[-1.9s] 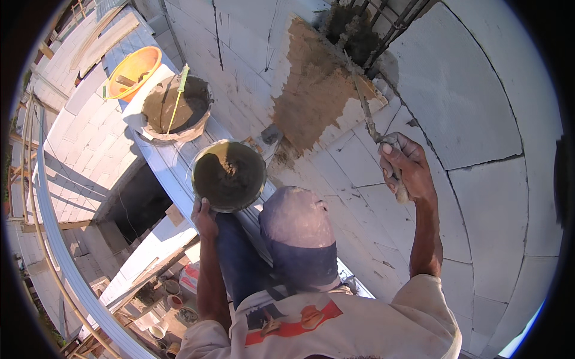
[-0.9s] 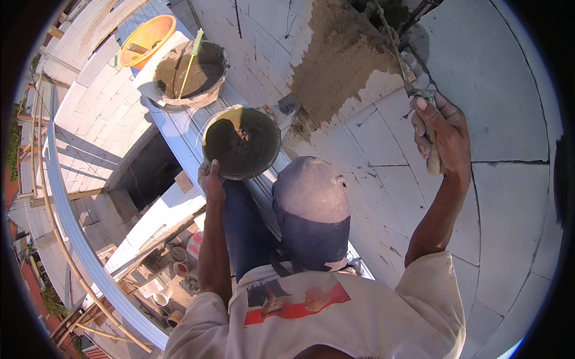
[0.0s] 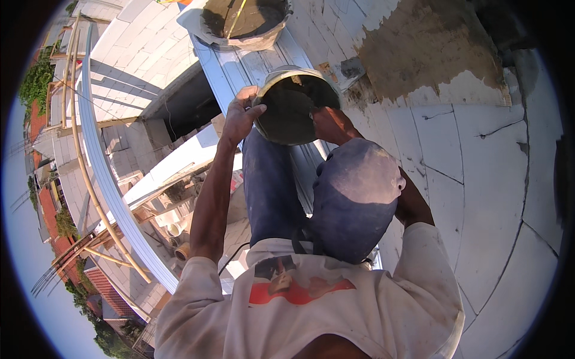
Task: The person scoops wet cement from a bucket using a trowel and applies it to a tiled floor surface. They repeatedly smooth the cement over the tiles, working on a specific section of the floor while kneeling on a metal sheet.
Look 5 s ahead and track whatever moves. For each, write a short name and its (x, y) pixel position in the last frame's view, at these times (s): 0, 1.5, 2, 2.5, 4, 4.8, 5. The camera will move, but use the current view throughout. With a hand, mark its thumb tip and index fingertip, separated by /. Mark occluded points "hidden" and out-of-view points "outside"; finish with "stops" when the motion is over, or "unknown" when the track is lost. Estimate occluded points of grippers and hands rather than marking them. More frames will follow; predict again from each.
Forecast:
steel trowel with wooden handle: (307, 101) (294, 114) (306, 79) (499, 104) (320, 85) (300, 102) (296, 106)
small dark cement bucket with wire handle: (296, 106) (294, 95) (274, 103) (275, 94) (298, 94) (312, 101) (310, 106)
left hand: (266, 107)/(264, 92) (263, 106)/(257, 100) (244, 115)/(243, 111) (244, 113)/(242, 110) (275, 80)/(275, 71) (298, 94)/(295, 82) (298, 107)/(297, 95)
right hand: (321, 121)/(320, 117) (306, 135)/(308, 124) (346, 117)/(350, 95) (502, 137)/(488, 148) (312, 95)/(313, 90) (339, 111)/(338, 110) (341, 120)/(340, 117)

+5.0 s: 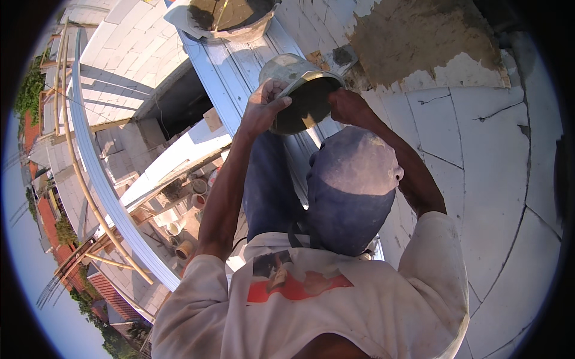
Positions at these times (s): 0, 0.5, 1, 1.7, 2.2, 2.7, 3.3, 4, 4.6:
steel trowel with wooden handle: (288, 97) (278, 107) (292, 88) (506, 52) (326, 86) (311, 72) (301, 73) (298, 92) (296, 108)
small dark cement bucket with wire handle: (301, 95) (284, 92) (275, 79) (278, 77) (295, 81) (291, 84) (291, 84) (293, 93) (294, 91)
left hand: (289, 97)/(288, 85) (250, 92)/(247, 85) (237, 88)/(233, 86) (240, 81)/(238, 78) (265, 60)/(264, 61) (267, 60)/(267, 59) (269, 60)/(269, 59) (269, 87)/(269, 85) (264, 82)/(265, 81)
right hand: (334, 109)/(333, 106) (292, 123)/(292, 116) (311, 111)/(309, 95) (518, 100)/(502, 102) (342, 113)/(339, 109) (320, 98)/(320, 94) (320, 100)/(319, 98) (327, 109)/(326, 106) (304, 121)/(301, 110)

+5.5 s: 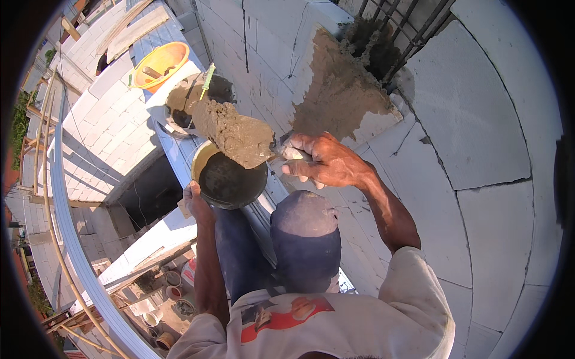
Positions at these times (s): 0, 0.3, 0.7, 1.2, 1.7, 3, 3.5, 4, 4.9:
steel trowel with wooden handle: (256, 144) (386, 96) (320, 177) (290, 157) (296, 150) (373, 66) (335, 75) (310, 139) (295, 147)
small dark cement bucket with wire handle: (230, 176) (223, 171) (223, 168) (225, 169) (227, 166) (188, 255) (200, 276) (202, 294) (196, 294)
left hand: (194, 181)/(197, 182) (189, 178)/(190, 180) (188, 173)/(187, 176) (191, 171)/(190, 173) (195, 173)/(193, 174) (170, 272)/(175, 269) (181, 293)/(184, 288) (185, 312)/(189, 311) (181, 313)/(186, 312)
right hand: (293, 167)/(295, 155) (403, 125)/(391, 134) (324, 189)/(323, 195) (292, 168)/(293, 172) (299, 166)/(304, 164) (382, 114)/(370, 94) (349, 122)/(339, 112) (298, 171)/(300, 168) (299, 170)/(303, 163)

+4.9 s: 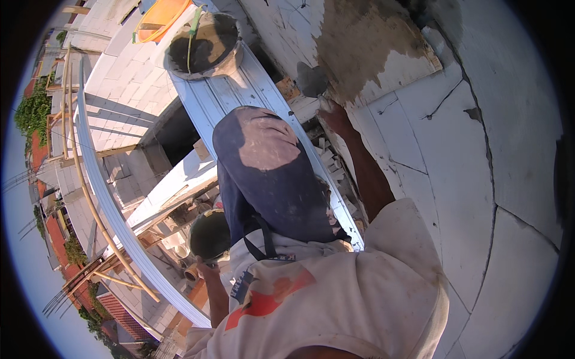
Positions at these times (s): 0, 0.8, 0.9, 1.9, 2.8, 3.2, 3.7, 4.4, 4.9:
steel trowel with wooden handle: (314, 84) hidden hidden hidden (308, 70) (301, 69) (318, 42) (274, 96) (258, 107)
small dark cement bucket with wire handle: (212, 235) (225, 233) (228, 231) (224, 257) (232, 232) stops
left hand: (196, 254)/(200, 253) (212, 250)/(216, 250) (213, 251)/(218, 250) (230, 273)/(234, 275) (247, 202)/(230, 192) (251, 186)/(224, 183) (252, 180)/(228, 180) (250, 173)/(226, 174) (248, 150)/(224, 156)
right hand: (318, 111)/(325, 103) (329, 114)/(334, 102) (329, 118)/(331, 105) (349, 76)/(347, 68) (344, 72)/(342, 66) (347, 80)/(347, 76) (367, 64)/(360, 49) (314, 111)/(313, 106) (286, 121)/(291, 115)

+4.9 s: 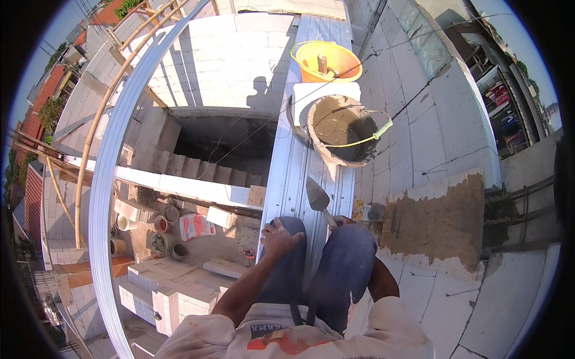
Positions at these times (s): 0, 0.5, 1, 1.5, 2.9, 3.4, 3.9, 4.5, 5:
claw hammer with pale handle: (323, 66) (323, 66) (323, 66) (326, 66) (376, 231) (379, 231) (374, 234) (378, 224) (386, 226)
left hand: (301, 235)/(273, 219) (303, 234)/(275, 222) (307, 231)/(279, 220) (308, 231)/(279, 222) (290, 249)/(271, 224) stops
right hand: (332, 229)/(337, 225) (383, 157)/(380, 176) (344, 58)/(332, 61) (338, 59)/(331, 62) (370, 245)/(378, 244) (371, 242)/(378, 241) (368, 247)/(376, 245) (373, 233)/(380, 233) (374, 237)/(382, 236)

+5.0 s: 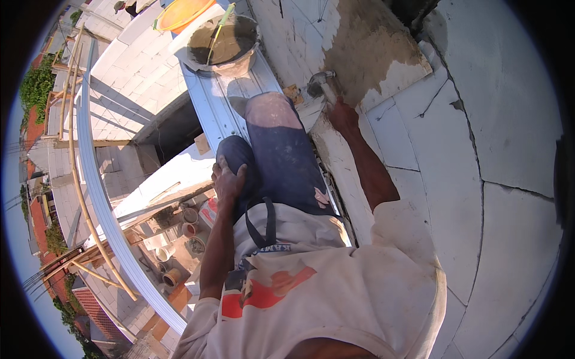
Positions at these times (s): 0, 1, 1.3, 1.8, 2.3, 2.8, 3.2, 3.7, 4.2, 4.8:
claw hammer with pale handle: (328, 92) (319, 85) (365, 17) (386, 19) (383, 16) (373, 18) (376, 19) (348, 59) (343, 93) (337, 105)
left hand: (245, 166)/(220, 156) (246, 166)/(222, 156) (245, 165)/(221, 155) (248, 165)/(224, 155) (249, 164)/(224, 154) (247, 158)/(228, 148) (248, 158)/(228, 144) (249, 156)/(229, 146) stops
right hand: (327, 109)/(337, 104) (326, 106)/(340, 99) (369, 55)/(389, 54) (384, 55)/(408, 53) (391, 47)/(414, 51) (383, 52)/(407, 47) (383, 52)/(407, 56) (353, 86)/(374, 85) (348, 111)/(364, 110) (344, 122)/(358, 116)

